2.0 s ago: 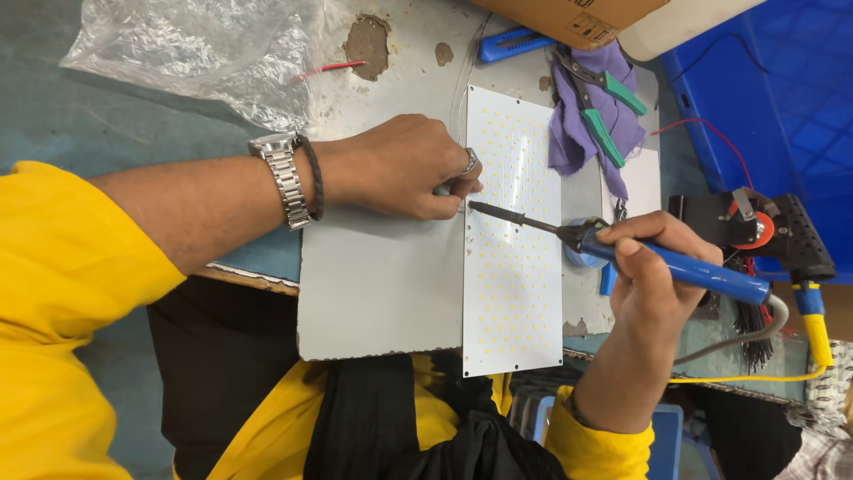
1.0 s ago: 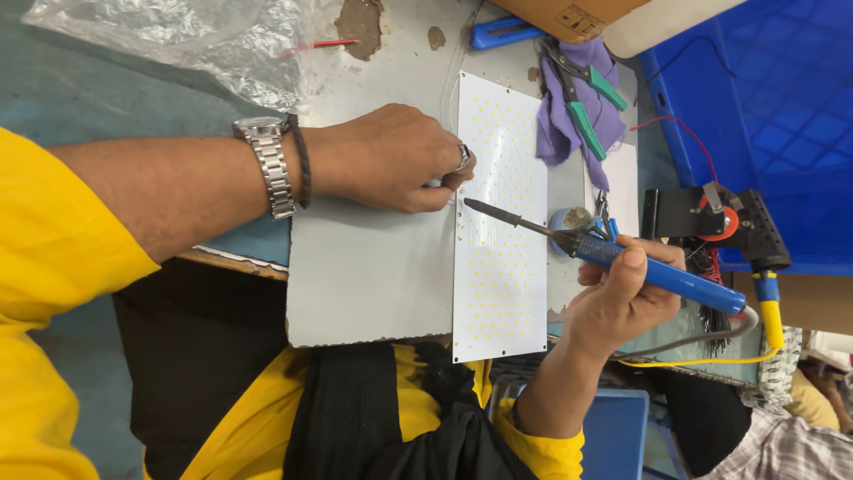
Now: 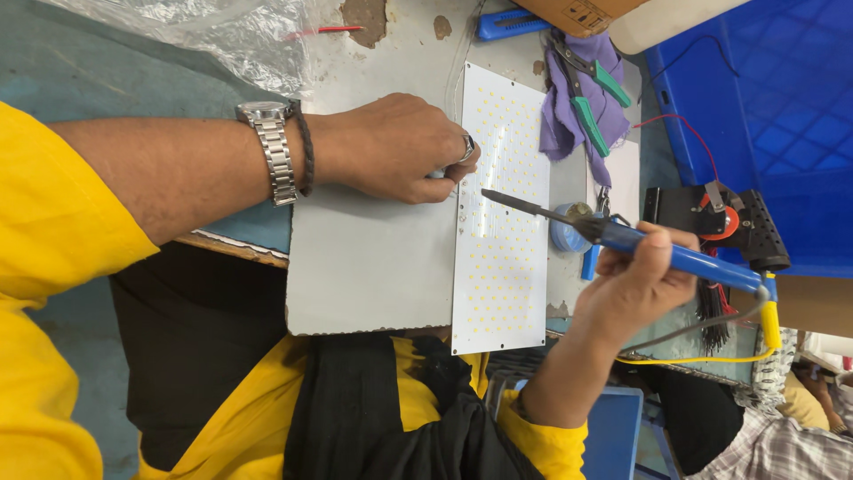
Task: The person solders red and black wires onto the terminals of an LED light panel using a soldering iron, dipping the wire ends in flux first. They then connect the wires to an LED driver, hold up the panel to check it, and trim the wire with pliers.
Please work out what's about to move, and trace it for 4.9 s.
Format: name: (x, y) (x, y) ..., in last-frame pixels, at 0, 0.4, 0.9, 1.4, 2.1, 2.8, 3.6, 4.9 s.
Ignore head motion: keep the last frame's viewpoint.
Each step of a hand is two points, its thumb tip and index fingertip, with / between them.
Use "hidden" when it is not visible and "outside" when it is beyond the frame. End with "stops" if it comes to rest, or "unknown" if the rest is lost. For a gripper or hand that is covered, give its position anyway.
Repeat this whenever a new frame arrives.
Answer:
blue soldering iron: (618, 237) (603, 235) (601, 237) (642, 263) (614, 247) (609, 240) (630, 246) (611, 246)
thin silver solder wire: (453, 73) (453, 68) (456, 67) (456, 72) (449, 87) (450, 88) (469, 89) (471, 86)
left hand: (440, 179)/(442, 174) (440, 177)/(443, 171) (444, 177)/(446, 171) (449, 180)/(450, 173) (451, 187)/(440, 176) (453, 187)/(444, 178) (465, 184)/(456, 171) (456, 183)/(445, 176)
right hand: (666, 234)/(646, 237) (637, 229)/(625, 233) (635, 232)/(623, 234) (703, 265)/(675, 272) (656, 243)/(637, 247) (654, 235)/(632, 242) (676, 242)/(650, 249) (642, 242)/(634, 244)

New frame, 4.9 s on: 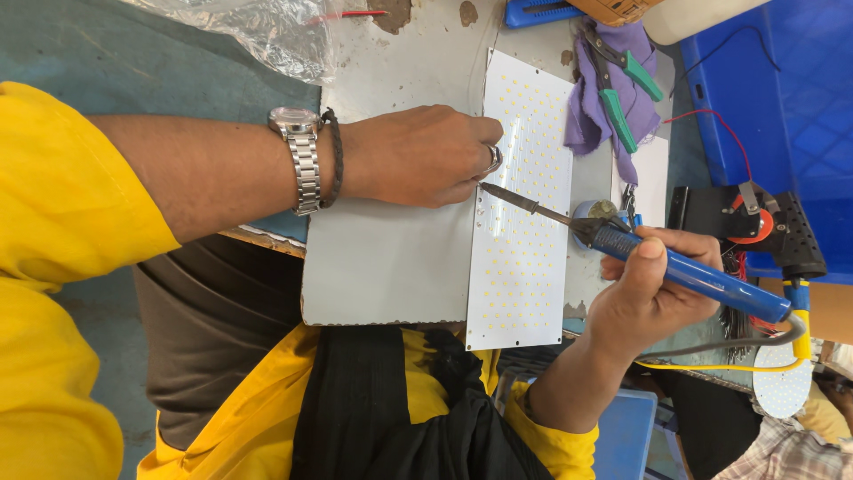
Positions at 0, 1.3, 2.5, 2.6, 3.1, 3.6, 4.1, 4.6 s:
blue soldering iron: (624, 245) (631, 272) (622, 254) (621, 252) (638, 231) (620, 220) (628, 230) (629, 244)
thin silver solder wire: (482, 80) hidden (443, 81) stops
left hand: (465, 180)/(454, 172) (458, 212)/(445, 206) (454, 199)/(457, 190) stops
right hand: (656, 242)/(647, 243) (673, 270)/(661, 272) (670, 248)/(650, 253) (667, 246)/(649, 250) (685, 220)/(663, 230) (668, 205)/(651, 217) (675, 220)/(655, 227) (673, 237)/(654, 239)

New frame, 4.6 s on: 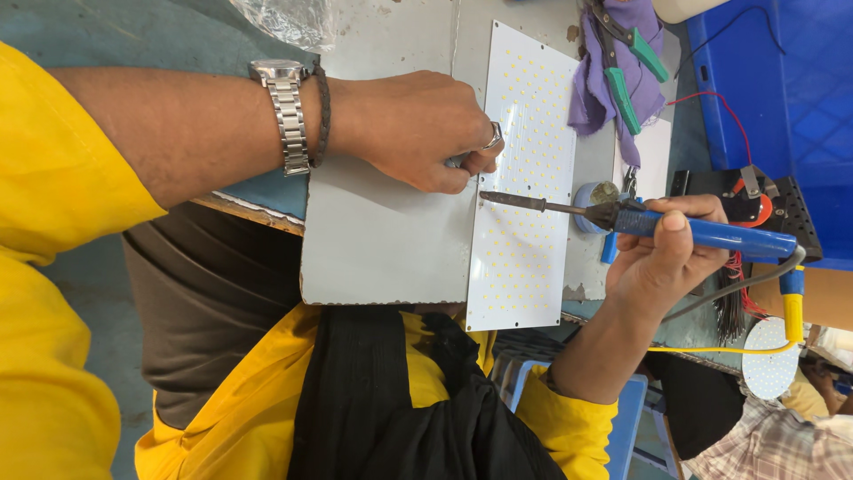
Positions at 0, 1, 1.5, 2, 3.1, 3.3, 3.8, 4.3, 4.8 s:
blue soldering iron: (636, 223) (647, 241) (633, 243) (639, 248) (686, 276) (715, 320) (774, 385) (793, 416) outside
thin silver solder wire: (453, 51) (459, 51) (452, 49) hidden hidden hidden hidden (429, 51) hidden
left hand: (455, 172)/(456, 164) (466, 176)/(464, 166) (464, 171)/(463, 164) (458, 183)/(455, 174) (477, 121)/(475, 107) (486, 68)/(483, 49) (412, 49)/(390, 53) (411, 42)/(389, 38) (701, 328)/(660, 314)
right hand: (681, 215)/(661, 219) (701, 236)/(677, 243) (676, 244)/(661, 243) (682, 249)/(667, 249) (739, 306)/(708, 270) (747, 360)/(736, 318) (790, 409)/(792, 394) (785, 428)/(807, 429) outside

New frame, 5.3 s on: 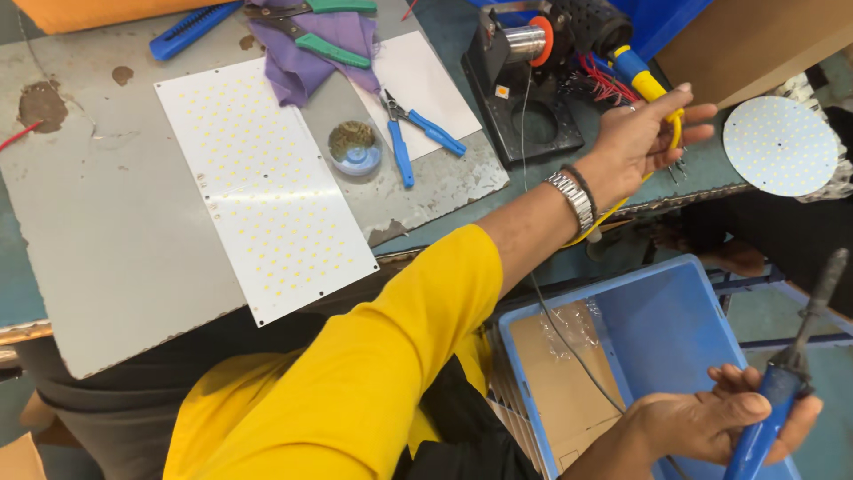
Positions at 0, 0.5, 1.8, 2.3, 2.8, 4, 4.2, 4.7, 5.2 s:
blue soldering iron: (781, 387) (778, 372) (591, 59) hidden hidden (501, 33) stops
yellow soldering iron: (629, 65) (595, 153) (553, 97) stops
short red wire: (16, 137) (16, 137) (16, 137) (16, 137) (32, 123) (235, 103) (224, 101) (266, 129) (270, 122)
small blue flux cup: (355, 148) (355, 148) (355, 148) (355, 148) (355, 148) (346, 144) (342, 141) (331, 142) (325, 147)
left hand: (708, 71)/(710, 95) (643, 183)/(646, 211) (282, 327)/(320, 303) outside (9, 140)/(4, 150) (234, 106)/(240, 114) (227, 103)/(229, 102) (269, 136)/(259, 130) (273, 132)/(264, 125)
right hand: (761, 403)/(810, 405) (757, 399)/(805, 398) (624, 73)/(605, 71) unknown

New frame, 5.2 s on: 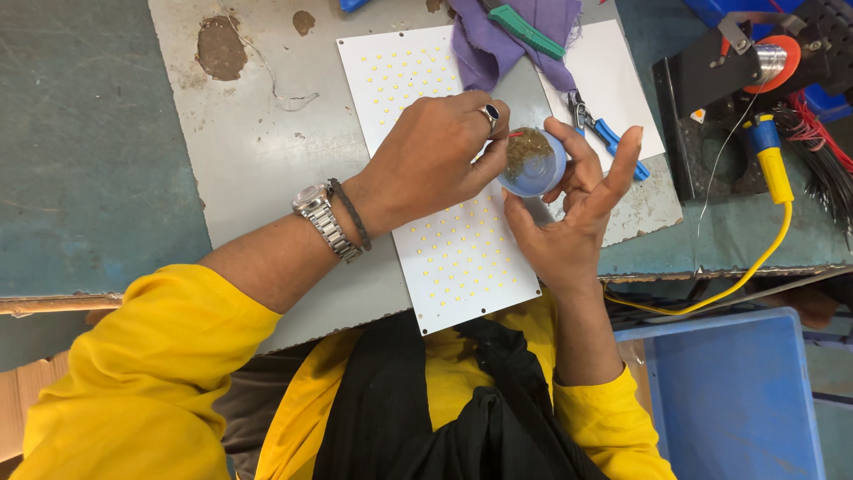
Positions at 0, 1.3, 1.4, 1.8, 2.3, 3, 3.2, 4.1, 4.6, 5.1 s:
blue soldering iron: outside outside outside outside outside outside outside outside outside (800, 168)
short red wire: (507, 136) (494, 82) (501, 95) (507, 109) (510, 115) (508, 106) (510, 111) (474, 96) (472, 126) (439, 87)
small blue flux cup: (530, 161) (540, 155) (539, 156) (529, 162) (522, 164) (531, 160) (523, 165) (548, 152) stops
left hand: (503, 145)/(493, 135) (495, 85)/(496, 92) (503, 103)/(498, 105) (513, 117)/(504, 118) (514, 121)/(505, 120) (512, 116)/(500, 118) (513, 118)/(501, 121) (471, 103)/(460, 101) (460, 128)/(456, 126) (437, 98)/(421, 97)
right hand: (510, 193)/(637, 142) (513, 184)/(654, 130) (513, 185)/(655, 131) (506, 194)/(641, 133) (500, 197)/(629, 132) (504, 193)/(637, 128) (500, 198)/(631, 128) (549, 185)/(669, 143) outside outside

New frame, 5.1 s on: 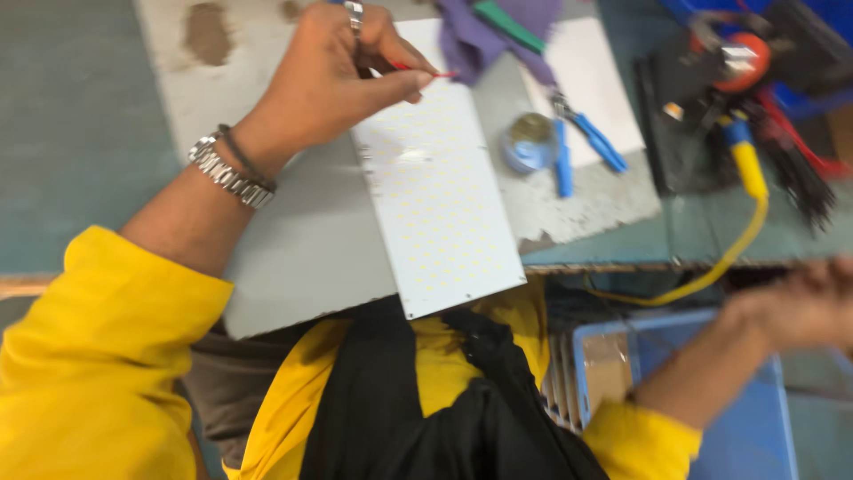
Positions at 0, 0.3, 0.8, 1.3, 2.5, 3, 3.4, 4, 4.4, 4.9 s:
blue soldering iron: (757, 158) (710, 183) (624, 230) (674, 244) (590, 272) (496, 257) (477, 203) (569, 230) (561, 251) (553, 218)
short red wire: (420, 72) (329, 119) (335, 137) (319, 87) (314, 87) (319, 127) (309, 106) (346, 175) (345, 183) (347, 183)
left hand: (419, 84)/(404, 84) (334, 124)/(315, 128) (340, 137)/(322, 136) (321, 94)/(324, 73) (325, 96)/(317, 95) (328, 138)/(325, 128) (319, 117)/(312, 110) (347, 182)/(346, 173) (350, 194)/(340, 185) (351, 196)/(342, 191)
right hand: outside (798, 338)/(772, 321) (666, 252)/(656, 230) (705, 269)/(698, 233) (621, 292)/(637, 259) (524, 277)/(541, 243) (500, 218)/(516, 196) (592, 261)/(615, 222) (588, 278)/(607, 246) (595, 223)/(613, 208)

